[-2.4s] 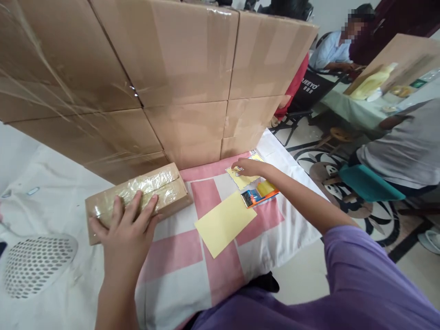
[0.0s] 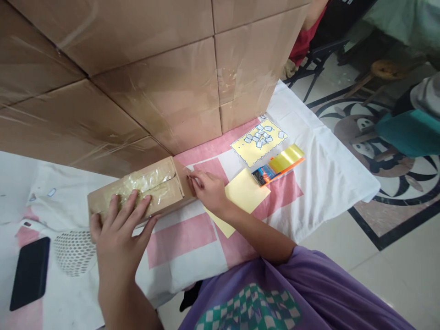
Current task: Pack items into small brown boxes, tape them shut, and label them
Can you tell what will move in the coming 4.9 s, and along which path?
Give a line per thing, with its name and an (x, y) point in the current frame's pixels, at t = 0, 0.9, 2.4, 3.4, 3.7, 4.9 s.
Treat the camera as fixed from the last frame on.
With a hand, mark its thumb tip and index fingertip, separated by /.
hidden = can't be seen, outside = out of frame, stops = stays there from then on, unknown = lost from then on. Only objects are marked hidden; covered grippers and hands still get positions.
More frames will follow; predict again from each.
small brown cardboard box: (141, 194) (142, 192) (145, 197) outside (309, 96) (298, 89)
small white label sticker: (190, 176) (189, 179) (303, 108) stops
left hand: (156, 212)/(150, 194) (155, 213)/(151, 192) (152, 217)/(149, 198) (167, 213)/(163, 202) (151, 215)/(148, 203) unknown
right hand: (194, 178)/(190, 178) (195, 199)/(189, 179) (194, 188)/(191, 174) (382, 141)/outside (304, 111)/(349, 94) (323, 190)/(323, 185)

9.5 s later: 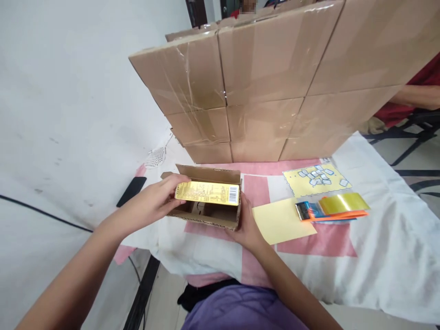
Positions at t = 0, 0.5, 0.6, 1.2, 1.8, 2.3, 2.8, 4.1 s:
orange and blue tape dispenser with yellowish tape: (333, 207) (333, 207) (333, 207) (333, 207) (333, 207) (333, 207) (333, 207) (324, 203)
left hand: (184, 198)/(192, 185) (187, 201)/(194, 183) (187, 203)/(197, 191) (191, 200)/(199, 189) (133, 209)/(159, 190) (174, 210)/(176, 195) (182, 197)/(170, 184) (205, 207)/(204, 194)
right hand: (224, 226)/(242, 192) (226, 228)/(239, 195) (226, 228)/(239, 196) (225, 227)/(238, 195) (227, 226)/(228, 209) (224, 219)/(227, 201) (222, 221)/(229, 200) (319, 200)/(320, 200)

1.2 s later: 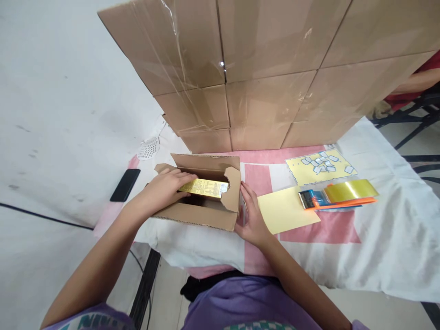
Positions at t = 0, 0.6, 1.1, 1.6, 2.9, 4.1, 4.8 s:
small brown cardboard box: (199, 194) (198, 195) (204, 185) (204, 186) (209, 191) (200, 191) (200, 191)
orange and blue tape dispenser with yellowish tape: (338, 195) (338, 195) (338, 195) (338, 195) (328, 191) (323, 196) (304, 204)
strip of clear tape: hidden hidden hidden hidden hidden (298, 224) (272, 254)
left hand: (189, 192)/(198, 180) (123, 204)/(153, 182) (171, 203)/(172, 187) (179, 189)/(165, 176) (205, 199)/(203, 185) (291, 234)/(277, 241) (282, 241)/(273, 244)
right hand: (227, 219)/(240, 185) (228, 218)/(230, 201) (225, 211)/(228, 192) (223, 213)/(230, 191) (326, 189)/(326, 188) (359, 200)/(335, 212) (341, 197)/(314, 201)

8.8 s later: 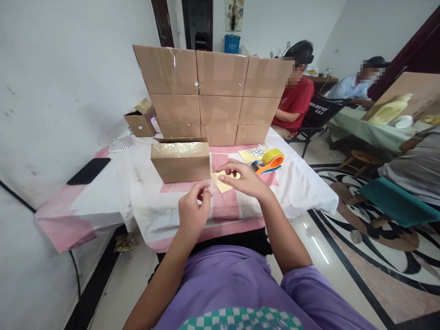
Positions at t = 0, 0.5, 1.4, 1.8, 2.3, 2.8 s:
strip of clear tape: (212, 187) (198, 164) (187, 136) (194, 148) hidden hidden
left hand: (206, 192)/(209, 189) (180, 186)/(181, 185) (178, 141)/(182, 146) (183, 146)/(184, 142) (185, 163)/(194, 157) (210, 179)/(217, 181)
right hand: (221, 176)/(220, 175) (204, 161)/(206, 167) (188, 131)/(194, 136) (193, 147)/(197, 146) (213, 134)/(217, 127) (261, 149)/(263, 149)

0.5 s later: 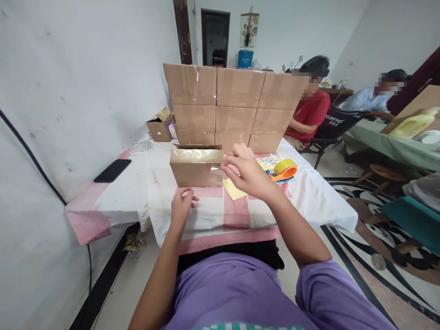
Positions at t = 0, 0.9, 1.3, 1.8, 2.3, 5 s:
strip of clear tape: (217, 171) (205, 144) (209, 155) hidden hidden hidden
left hand: (194, 190)/(195, 189) (195, 147)/(198, 152) (199, 152)/(200, 148) (200, 168)/(208, 163) (223, 185)/(229, 187) unknown
right hand: (223, 167)/(223, 173) (207, 138)/(212, 143) (208, 154)/(212, 152) (227, 142)/(231, 135) (274, 158)/(275, 158) (224, 173)/(220, 164)

